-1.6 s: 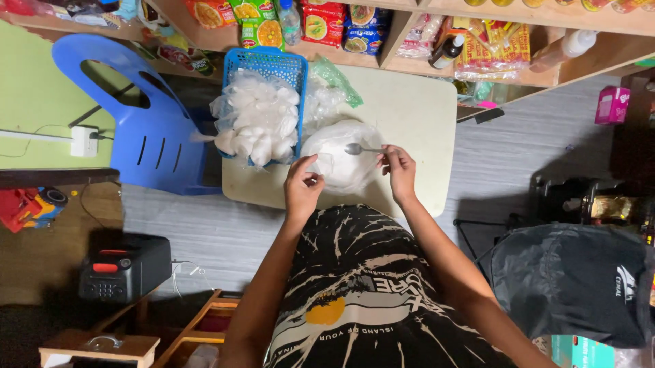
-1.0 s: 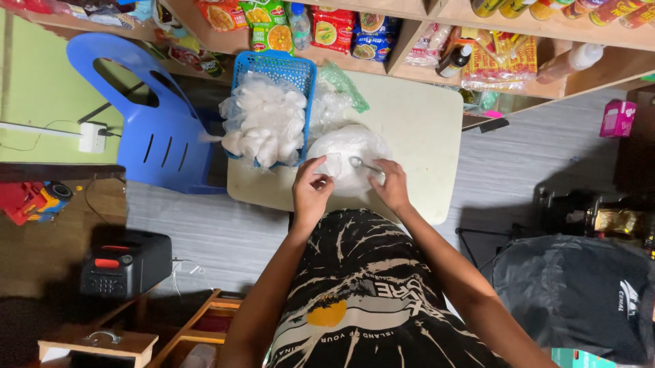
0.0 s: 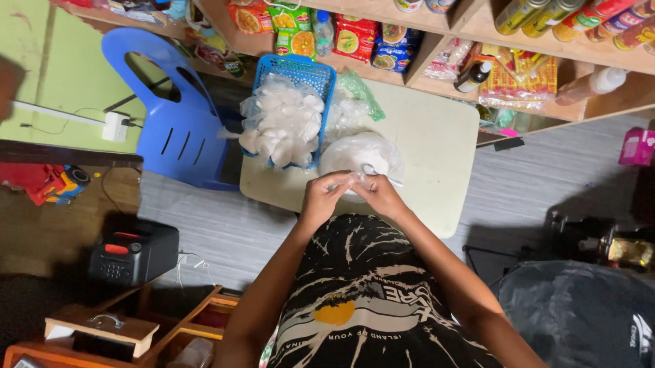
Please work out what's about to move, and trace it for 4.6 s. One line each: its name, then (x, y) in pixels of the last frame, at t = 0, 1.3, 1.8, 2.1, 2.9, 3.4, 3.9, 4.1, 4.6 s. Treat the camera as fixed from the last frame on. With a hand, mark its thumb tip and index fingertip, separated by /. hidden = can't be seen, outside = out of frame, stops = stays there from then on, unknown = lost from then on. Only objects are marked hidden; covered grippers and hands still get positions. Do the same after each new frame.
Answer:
small clear plastic bag: (354, 182) hidden hidden hidden hidden hidden hidden hidden (353, 162)
left hand: (350, 182)/(353, 175) (262, 121)/(259, 120) (266, 119)/(265, 117) (265, 116)/(265, 114) (332, 148)/(339, 142) (324, 153)/(327, 152) (326, 153)/(327, 153) (330, 153)/(333, 143) (345, 156)/(336, 155)
right hand: (353, 186)/(350, 186) (359, 187)/(354, 182) (361, 186)/(357, 180) (364, 185)/(361, 180) (370, 177)/(368, 173) (372, 179)/(369, 174) (373, 180)/(370, 176) (376, 180)/(373, 175) (378, 166)/(375, 154)

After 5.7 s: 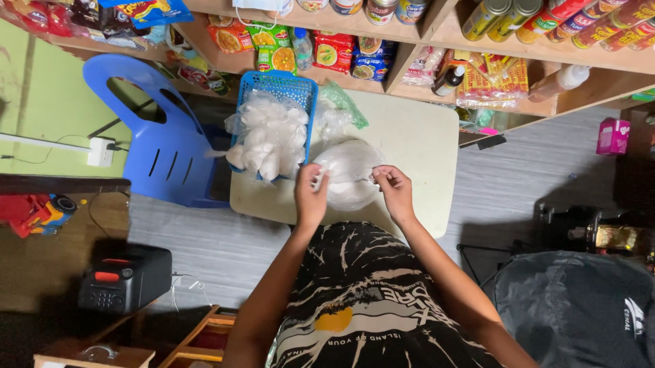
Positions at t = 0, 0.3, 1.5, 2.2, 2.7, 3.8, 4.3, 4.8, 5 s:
small clear plastic bag: (346, 172) (351, 183) (347, 186) (344, 175) (345, 173) (345, 191) (334, 185) (329, 183) (328, 182)
left hand: (327, 173)/(318, 167) (359, 189)/(350, 172) (338, 182)/(335, 171) (326, 176)/(316, 165) (321, 169)/(314, 164) (337, 189)/(330, 183) (322, 182)/(323, 173) (320, 180)/(316, 177) (317, 178)/(315, 177)
right hand: (376, 171)/(373, 171) (359, 181)/(355, 179) (359, 184)/(358, 185) (372, 175)/(370, 171) (377, 176)/(375, 171) (354, 186)/(359, 189) (382, 190)/(389, 184) stops

